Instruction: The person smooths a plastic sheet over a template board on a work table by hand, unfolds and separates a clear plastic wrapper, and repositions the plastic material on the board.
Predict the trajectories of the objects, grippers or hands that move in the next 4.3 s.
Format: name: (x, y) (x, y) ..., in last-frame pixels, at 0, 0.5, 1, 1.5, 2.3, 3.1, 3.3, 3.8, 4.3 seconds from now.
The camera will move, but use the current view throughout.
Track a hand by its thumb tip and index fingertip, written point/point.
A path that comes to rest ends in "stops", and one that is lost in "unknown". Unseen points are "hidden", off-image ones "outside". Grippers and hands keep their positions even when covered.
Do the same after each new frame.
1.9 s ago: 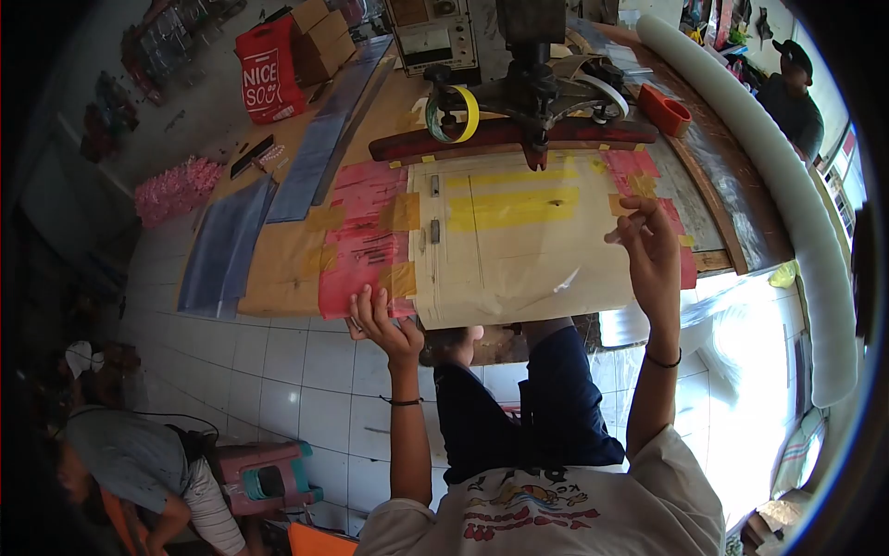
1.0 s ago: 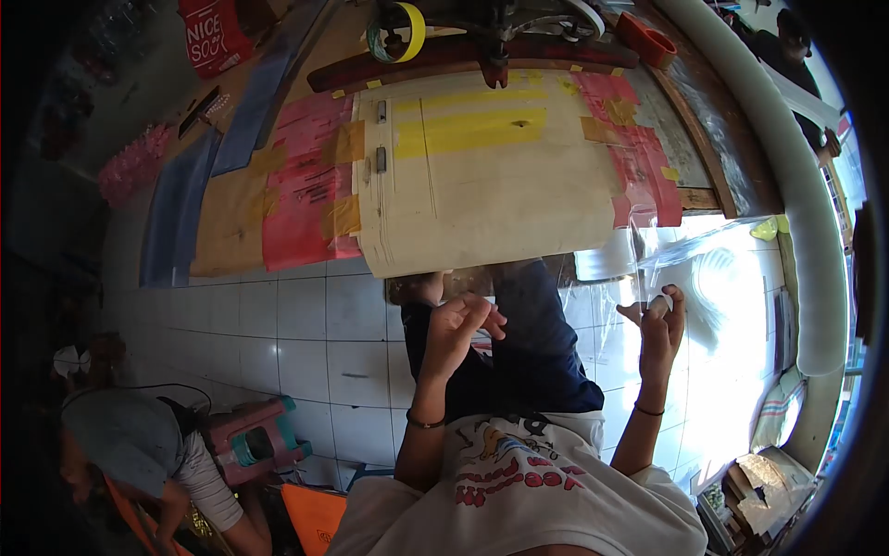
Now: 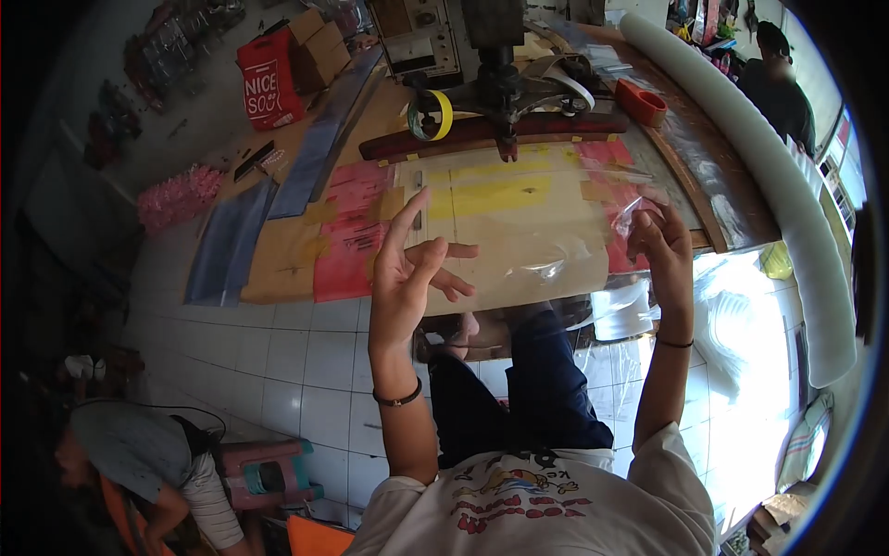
clear plastic sheet: (535, 243) (518, 205) (535, 211) (541, 205) (597, 193) (607, 182) (581, 186) (578, 192) (568, 213)
left hand: (444, 244)/(421, 192) (413, 213)/(371, 154) (393, 202)/(358, 147) (382, 177)/(381, 147) (500, 102)/(513, 111) (502, 107)/(509, 115) (485, 114)/(499, 131) (438, 113)/(465, 123) (426, 123)/(457, 146)
right hand: (645, 214)/(636, 194) (657, 175)/(645, 156) (673, 176)/(666, 151) (680, 133)/(658, 119) (729, 117)/(711, 119) (693, 129)/(688, 128) (680, 135)/(674, 138) (714, 131)/(685, 160) (717, 147)/(693, 172)

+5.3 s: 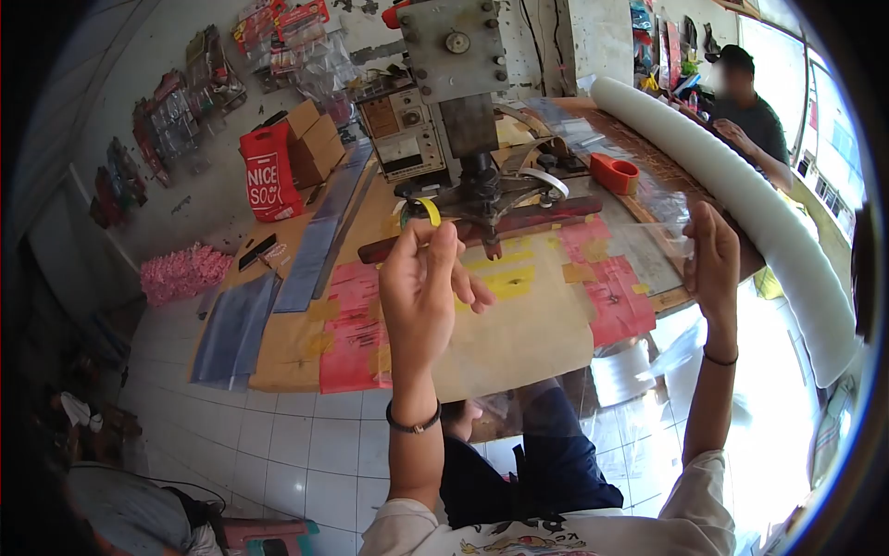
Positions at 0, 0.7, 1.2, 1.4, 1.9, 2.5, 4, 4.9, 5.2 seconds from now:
clear plastic sheet: (569, 306) (529, 146) (506, 119) (511, 112) (514, 113) (532, 129) (525, 132) stops
left hand: (439, 226)/(454, 254) (452, 101)/(427, 115) (425, 98)/(404, 117) (429, 92)/(414, 112) (443, 98)/(426, 114) (491, 112)/(473, 131) (489, 111)/(471, 128) (455, 130)/(441, 156) (457, 130)/(444, 158)
right hand: (707, 204)/(688, 236) (628, 113)/(617, 115) (587, 85)/(577, 87) (585, 63)/(579, 67) (600, 65)/(585, 73) (591, 81)/(581, 85) stops

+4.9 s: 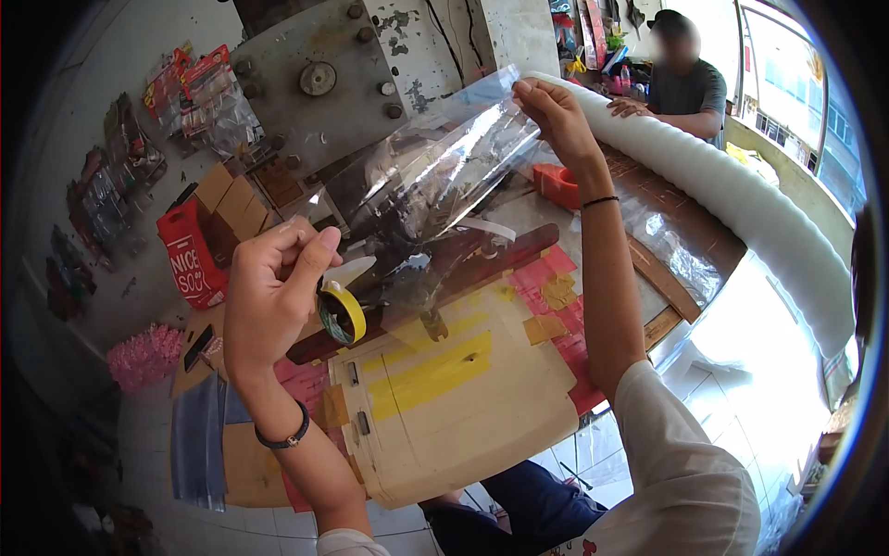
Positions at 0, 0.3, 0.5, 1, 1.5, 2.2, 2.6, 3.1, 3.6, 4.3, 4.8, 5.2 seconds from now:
clear plastic sheet: (431, 188) (432, 186) (428, 187) (428, 183) (426, 182) (440, 202) (671, 403) (654, 421) (657, 427) (648, 429) (655, 432) (660, 429)
left hand: (329, 229)/(322, 269) (331, 228)/(325, 270) (326, 226)/(321, 268) (325, 226)/(322, 268) (305, 212)/(311, 250) (240, 192)/(267, 233) (379, 426)/(372, 422) (380, 365)/(361, 351) (388, 361)/(353, 351) (402, 373)/(356, 353) (516, 327)/(479, 310) (520, 313)/(475, 298)
right hand: (522, 82)/(507, 94) (524, 85)/(508, 98) (523, 83)/(507, 98) (528, 74)/(511, 86) (531, 78)/(511, 86) (568, 59)/(545, 73) (804, 305)/(793, 278) (734, 389)/(730, 389) (744, 394)/(736, 403) (735, 394)/(726, 404) stops

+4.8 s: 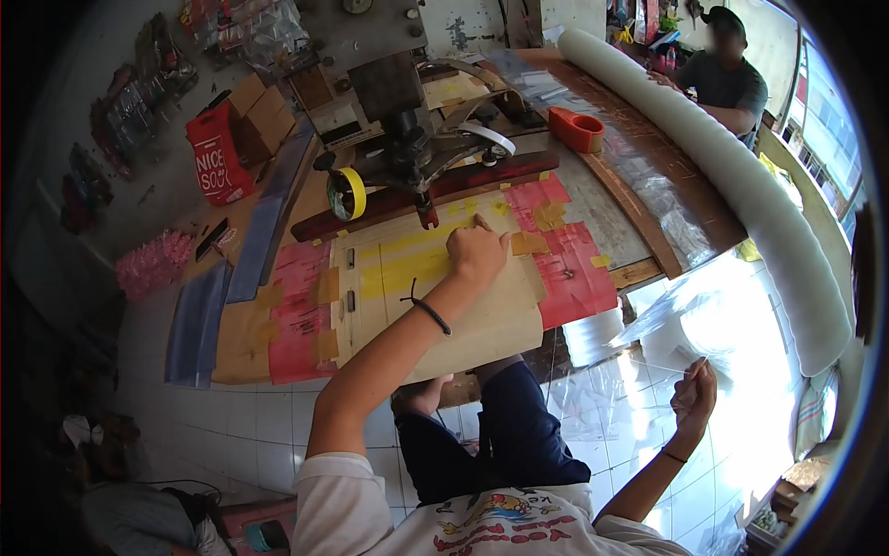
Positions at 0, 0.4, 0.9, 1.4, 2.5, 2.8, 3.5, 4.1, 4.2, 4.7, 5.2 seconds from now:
clear plastic sheet: (618, 375) (623, 372) (615, 364) (608, 376) (617, 239) (640, 218) (629, 202) (603, 201) (598, 204) (454, 316) (463, 338)
left hand: (504, 238)/(474, 219) (511, 228)/(473, 209) (514, 230)/(464, 211) (538, 263)/(496, 231) (465, 140)/(418, 90) (529, 164)/(473, 90) (499, 125)/(443, 70) (468, 154)/(412, 80) (452, 161)/(402, 88) (348, 246)/(363, 233) (350, 330)/(356, 318)
right hand: (705, 364)/(695, 374) (703, 365)/(690, 374) (691, 354)/(677, 368) (688, 358)/(672, 374) (768, 189)/(761, 188) (787, 203)/(779, 204) (776, 187)/(778, 196) (784, 180)/(781, 191) (777, 185)/(774, 185) (611, 227)/(599, 214) (585, 264)/(568, 267)

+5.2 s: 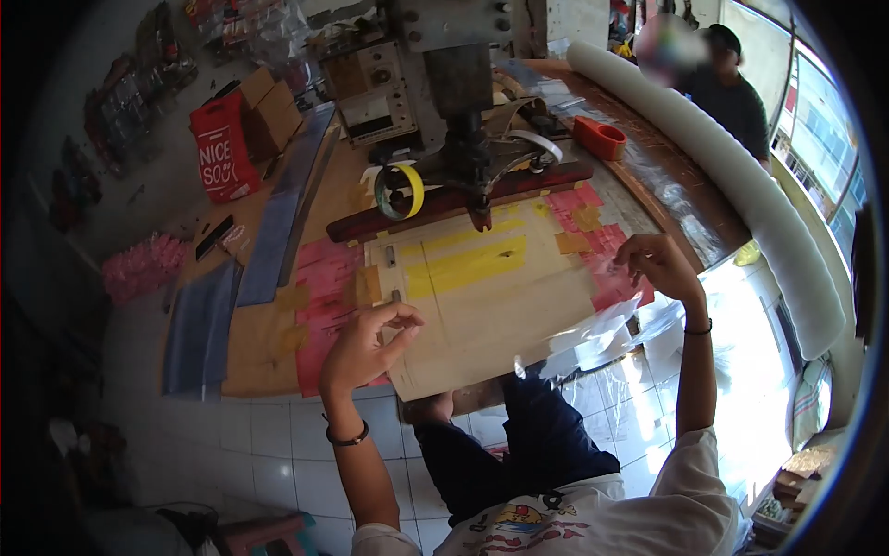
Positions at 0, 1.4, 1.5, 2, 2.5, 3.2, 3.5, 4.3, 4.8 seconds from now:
clear plastic sheet: (535, 334) (501, 344) (506, 334) (506, 334) (505, 330) (507, 337) (503, 332) (496, 335) (507, 327)
pink taped sheet with black marks: (326, 306) (334, 314) (336, 314) (337, 308) (334, 306) (334, 326) (332, 321) (335, 315) (336, 314)
left hand: (414, 331)/(418, 317) (311, 349)/(313, 349) (306, 345)/(313, 339) (309, 330)/(304, 315) (311, 317)/(307, 306) (318, 352)/(324, 331) (313, 357)/(304, 339) (302, 352)/(273, 347) (300, 353)/(275, 346)
right hand: (636, 261)/(622, 264) (632, 244)/(632, 251) stops

